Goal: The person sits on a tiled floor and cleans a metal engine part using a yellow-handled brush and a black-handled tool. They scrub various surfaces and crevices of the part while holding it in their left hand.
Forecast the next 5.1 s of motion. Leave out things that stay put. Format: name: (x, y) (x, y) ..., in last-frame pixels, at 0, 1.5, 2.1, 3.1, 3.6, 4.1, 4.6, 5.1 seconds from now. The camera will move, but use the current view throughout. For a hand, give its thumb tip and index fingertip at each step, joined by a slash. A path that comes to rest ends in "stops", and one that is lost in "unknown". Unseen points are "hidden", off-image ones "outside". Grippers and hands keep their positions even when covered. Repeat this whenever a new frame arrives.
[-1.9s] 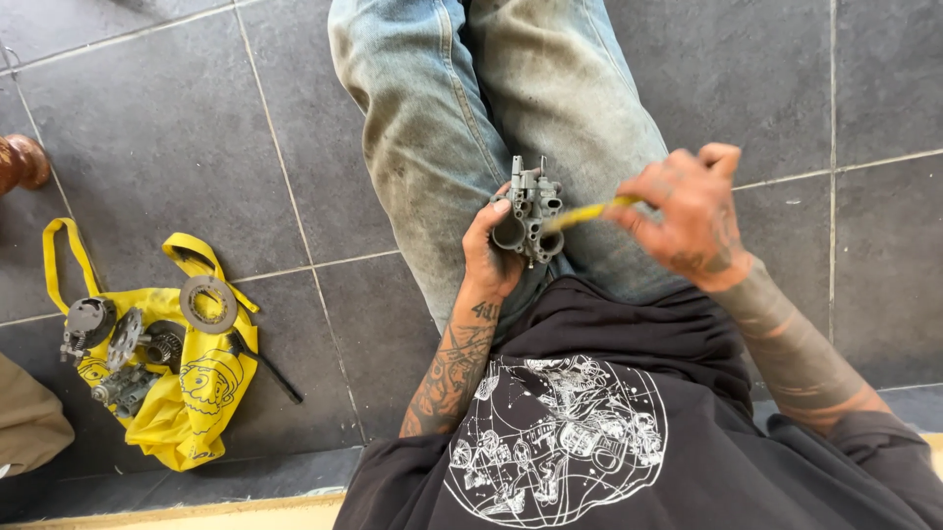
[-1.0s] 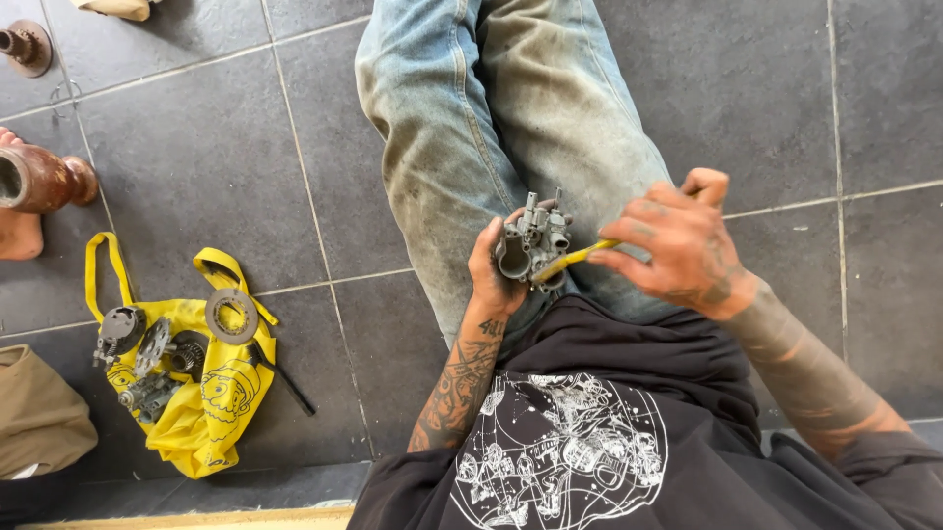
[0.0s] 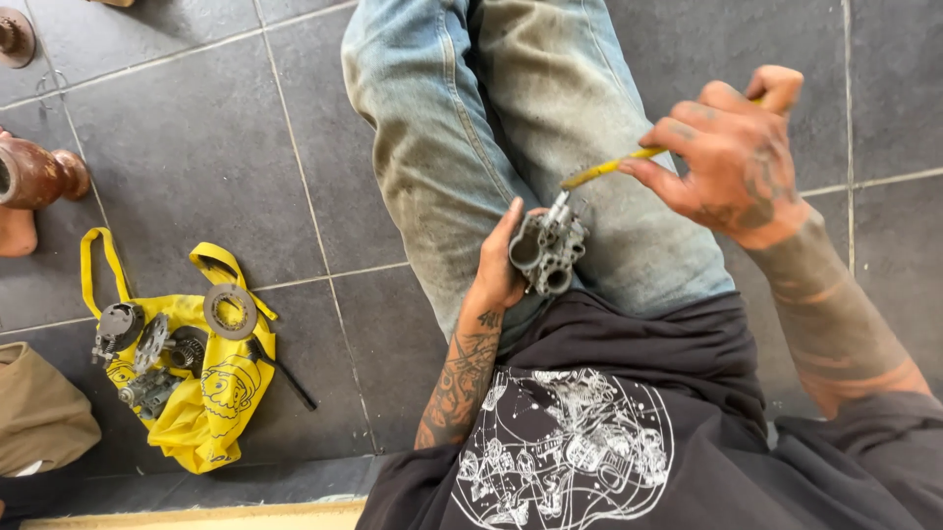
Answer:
yellow-handled wire brush: (634, 156) (575, 211) (602, 254) (620, 291) (610, 259) (704, 264) (613, 275) (661, 247)
left hand: (518, 201)/(563, 216) (521, 202)/(557, 205) (535, 220)/(570, 217) (522, 253)/(539, 227) (514, 242)/(528, 214) (493, 237)/(505, 229) (515, 240)/(523, 232) (501, 250)/(509, 241)
right hand: (598, 185)/(637, 161) (570, 204)/(570, 227) (623, 245)/(617, 265) (629, 304)/(608, 299) (639, 272)/(615, 251) (743, 286)/(707, 251) (626, 282)/(603, 260) (695, 269)/(658, 243)

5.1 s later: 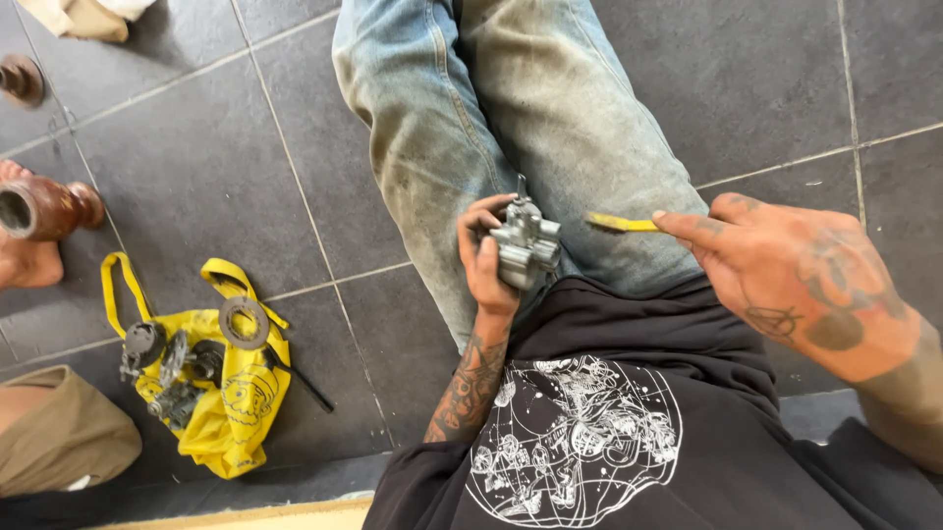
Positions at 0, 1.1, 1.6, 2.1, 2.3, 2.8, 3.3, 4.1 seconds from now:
grey metal carburetor body: (525, 243) (520, 229) (533, 234) (530, 219) (536, 219) (542, 218) (529, 225) (514, 244)
yellow-handled wire brush: (656, 225) (595, 237) (594, 236) (589, 228) (603, 245) (587, 233) (565, 231) (656, 197)
left hand: (492, 241)/(500, 231) (502, 246)/(496, 200) (528, 240)/(515, 197) (537, 216)/(523, 183) (545, 214)/(527, 181) (556, 221)/(533, 190) (540, 235)/(524, 198) (508, 268)/(500, 214)
right hand: (692, 244)/(652, 221) (636, 248)/(601, 228) (632, 248)/(599, 229) (593, 235)/(571, 222) (606, 258)/(582, 240) (602, 240)/(596, 236) (593, 241)/(592, 249) (660, 211)/(657, 191)

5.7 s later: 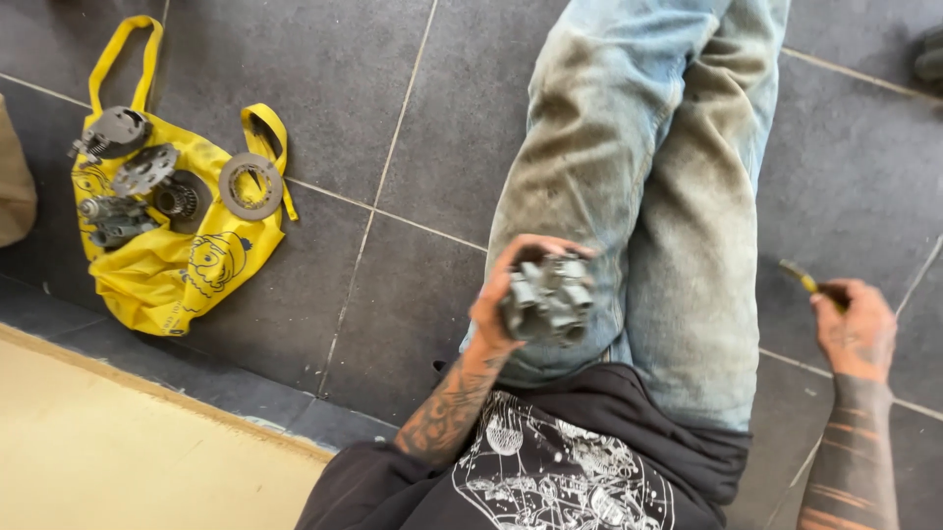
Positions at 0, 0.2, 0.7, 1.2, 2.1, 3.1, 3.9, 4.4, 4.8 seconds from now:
grey metal carburetor body: (548, 296) (407, 233) (361, 254) (357, 272) (463, 223) (567, 305) (611, 335) (592, 341) (603, 339)
black-handled brush: hidden hidden hidden outside (799, 262) (811, 436) (697, 399) stops
left hand: (508, 284)/(560, 258) (381, 217)/(404, 203) (332, 223)/(372, 222) outside (442, 195)/(479, 160) (565, 300)/(575, 232) (616, 343)/(613, 257) (587, 361)/(588, 267) (602, 340)/(608, 265)
right hand: (818, 297)/(824, 284) (848, 198)/(856, 182) (418, 8)/outside outside (763, 276)/(738, 224) (775, 440)/(723, 398) (706, 429)/(654, 386) (699, 441)/(656, 392) (697, 422)/(655, 385)

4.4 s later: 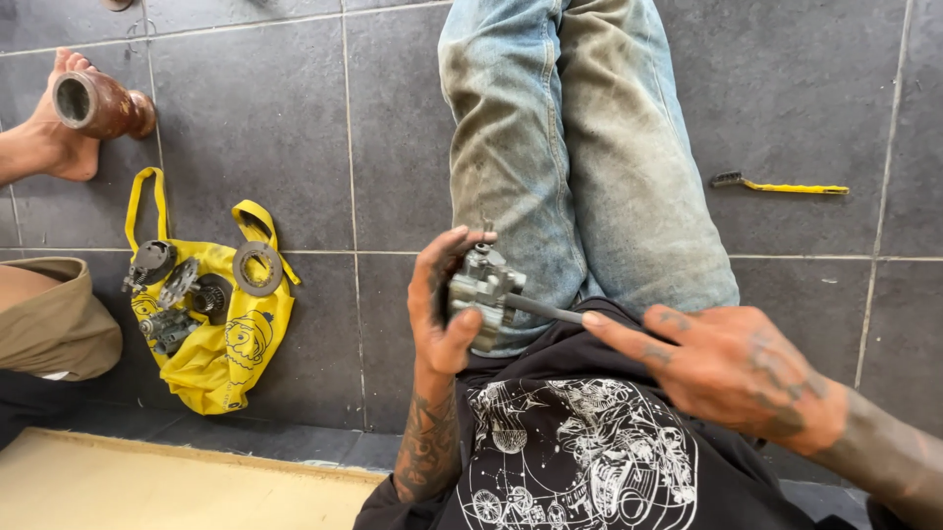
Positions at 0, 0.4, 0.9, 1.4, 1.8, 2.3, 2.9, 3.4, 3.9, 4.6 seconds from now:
grey metal carburetor body: (483, 291) (503, 288) (537, 276) (530, 258) (516, 262) (517, 263) (532, 270) (533, 264) (517, 259) (508, 276)
black-handled brush: (582, 318) (580, 309) (594, 283) (588, 277) (746, 231) (588, 282) (601, 288) (588, 283) (566, 274) (693, 284)
left hand: (475, 308)/(466, 231) (493, 288)/(491, 223) (534, 272)/(536, 233) (525, 249)/(528, 218) (492, 244)/(507, 211) (494, 250)/(498, 213) (526, 267)/(518, 220) (529, 260)/(520, 215) (496, 249)/(502, 220) (477, 253)/(513, 235)
right hand: (650, 357)/(584, 322) (640, 339)/(583, 317) (636, 313)/(601, 287) (617, 302)/(583, 277) (762, 262)/(736, 230) (634, 307)/(597, 280) (633, 302)/(592, 277) (651, 303)/(610, 280) (624, 314)/(568, 270) (715, 299)/(700, 271)

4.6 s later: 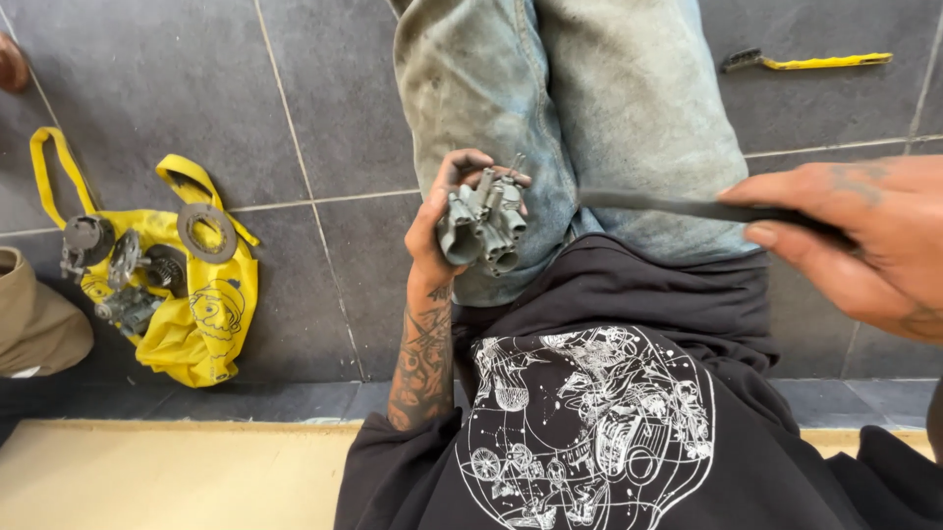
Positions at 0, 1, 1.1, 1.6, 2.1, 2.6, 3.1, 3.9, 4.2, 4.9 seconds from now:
grey metal carburetor body: (485, 221) (475, 218) (476, 221) (491, 222) (470, 225) (459, 223) (503, 212) (468, 220) (467, 220) (468, 228)
black-handled brush: (715, 211) (540, 181) (542, 183) (678, 104) (581, 167) (526, 173) (579, 158) (588, 162) (579, 162) (622, 149)
left hand: (441, 198)/(485, 166) (448, 171)/(510, 157) (450, 169)/(512, 159) (459, 167)/(512, 155) (441, 169)/(506, 158) (437, 165)/(502, 165) (471, 160)/(515, 150) (417, 207)/(459, 169) (414, 209)/(461, 158) (404, 191)/(486, 155)
right hand: (743, 228)/(724, 194) (584, 158)/(556, 174) (579, 159)/(562, 175) (686, 111)/(687, 78) (594, 165)/(582, 151) (537, 170)/(527, 157) (585, 159)/(582, 145) (606, 166)/(603, 152) (593, 169)/(586, 155) (628, 159)/(621, 145)

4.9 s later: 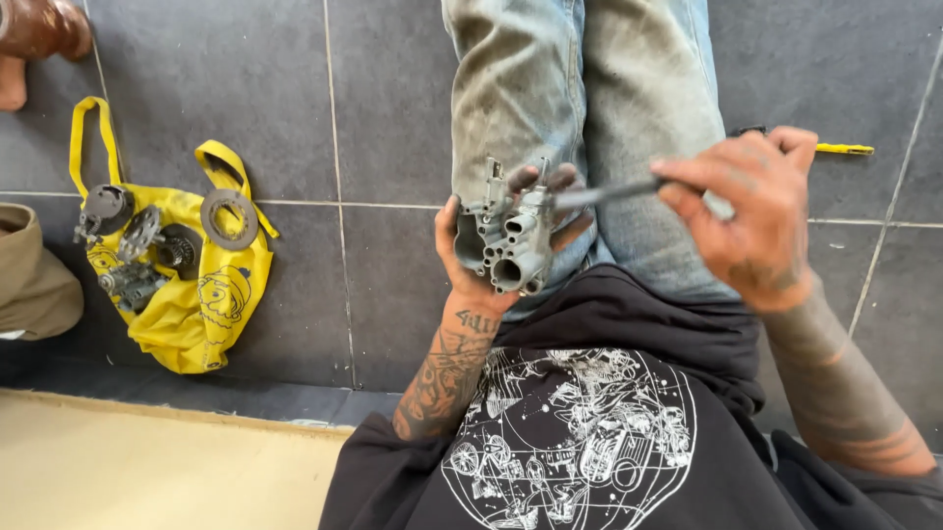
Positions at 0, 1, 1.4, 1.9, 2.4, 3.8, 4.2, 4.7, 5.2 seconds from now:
grey metal carburetor body: (504, 236) (545, 197) (541, 186) (550, 194) (558, 179) (526, 171) (529, 122) (409, 166) (485, 173)
black-handled brush: (645, 185) (626, 238) (652, 205) (644, 239) (759, 171) (675, 167) (693, 189) (684, 208) (646, 197)
left hand: (451, 196)/(530, 173) (495, 168)/(559, 158) (491, 162)/(553, 154) (504, 166)/(560, 155) (515, 159)/(557, 133) (487, 164)/(531, 122) (456, 115)/(542, 46) (281, 130)/(389, 59) (322, 161)/(390, 14)
right hand: (650, 194)/(645, 182) (650, 226)/(648, 209) (663, 205)/(667, 196) (670, 227)/(672, 209) (784, 175)/(780, 170) (691, 180)/(650, 171) (711, 183)/(675, 184) (708, 187)/(674, 184) (661, 232)/(695, 146)

